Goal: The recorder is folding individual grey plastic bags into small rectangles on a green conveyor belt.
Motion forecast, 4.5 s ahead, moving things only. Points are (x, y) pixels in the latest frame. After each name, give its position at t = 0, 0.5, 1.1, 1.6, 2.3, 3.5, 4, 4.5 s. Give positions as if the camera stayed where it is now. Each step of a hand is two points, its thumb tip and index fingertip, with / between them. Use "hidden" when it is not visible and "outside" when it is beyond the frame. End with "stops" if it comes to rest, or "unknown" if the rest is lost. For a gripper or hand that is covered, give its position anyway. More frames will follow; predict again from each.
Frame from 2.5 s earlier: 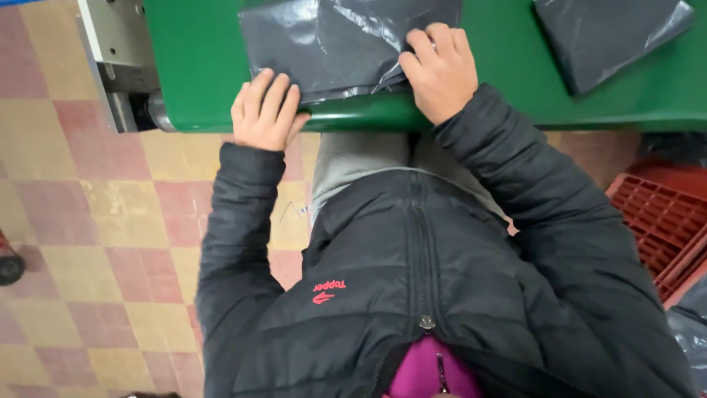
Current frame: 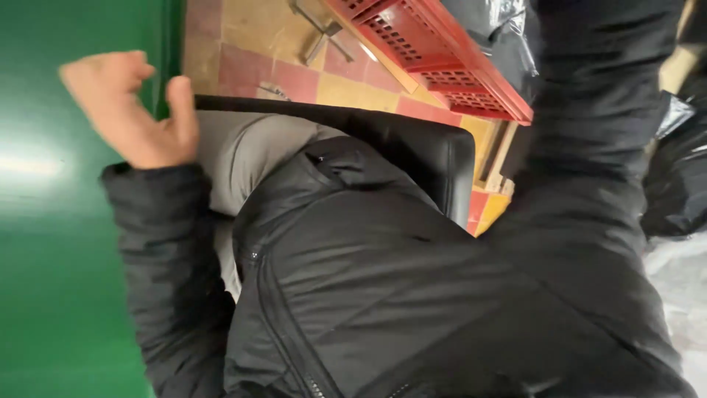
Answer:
left hand: (168, 86)/(137, 69) (230, 108)/(210, 102) (198, 161)/(199, 175) (208, 133)/(153, 132) (159, 91)/(147, 74) outside outside outside

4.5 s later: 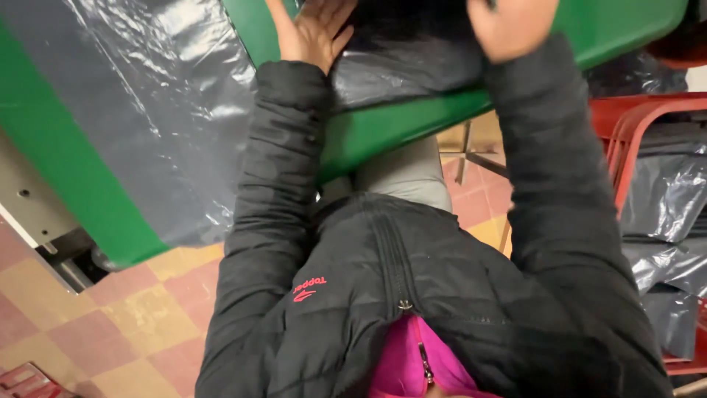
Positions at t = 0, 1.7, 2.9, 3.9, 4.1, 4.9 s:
grey plastic bag: (407, 50) (445, 28) stops
grey plastic bag: (149, 111) (149, 111) (193, 161) (215, 26) (211, 48) (226, 72)
left hand: outside (327, 120)/(302, 118) (93, 250)/(102, 244) (145, 34)/outside (88, 46)/(127, 13) (198, 145)/(190, 146)
right hand: (486, 21)/(479, 14) (441, 118)/(458, 86) (275, 192)/(263, 183) unknown

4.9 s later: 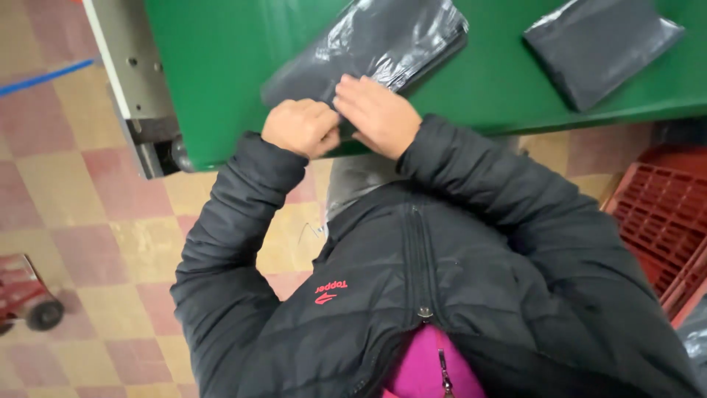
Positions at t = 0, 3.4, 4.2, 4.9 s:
grey plastic bag: hidden hidden (620, 114) (562, 43)
left hand: (331, 117)/(323, 116) (532, 183)/(509, 184) (525, 149)/(554, 127) outside

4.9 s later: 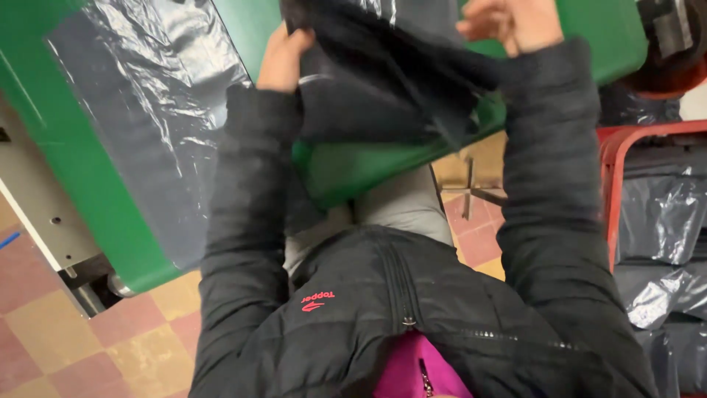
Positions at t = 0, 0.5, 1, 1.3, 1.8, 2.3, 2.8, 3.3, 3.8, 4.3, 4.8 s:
grey plastic bag: (387, 66) (387, 37) (388, 32) (380, 26) (382, 67) (400, 65) (429, 68) (442, 62) (485, 8) stops
grey plastic bag: (155, 116) (155, 116) (155, 116) (155, 116) (155, 116) (155, 116) (155, 116) (155, 116) (275, 164) (288, 142) (282, 54)
left hand: (308, 32)/(314, 32) outside outside (383, 43)/outside (275, 37)/(306, 37) (362, 124)/(358, 121) (397, 50)/(388, 59) unknown
right hand: outside/(483, 7) outside unknown

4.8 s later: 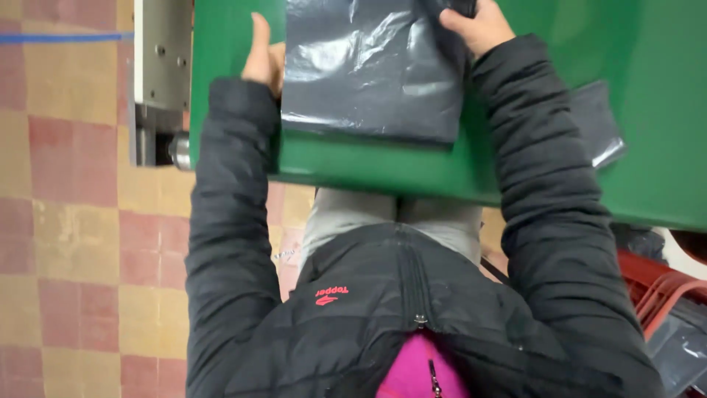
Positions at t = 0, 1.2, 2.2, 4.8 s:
grey plastic bag: (373, 69) (377, 48) (386, 64) hidden
left hand: (264, 21)/(316, 37) (343, 13)/outside (335, 108)/(332, 109) (621, 284)/(647, 282)

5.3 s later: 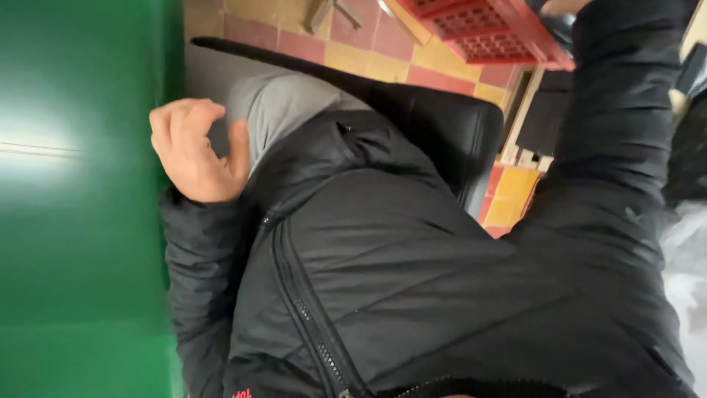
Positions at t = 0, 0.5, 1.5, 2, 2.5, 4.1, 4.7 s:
grey plastic bag: hidden (130, 43) outside outside outside (21, 27) outside
left hand: (239, 119)/(219, 106) (190, 111)/(130, 79) outside outside outside outside outside

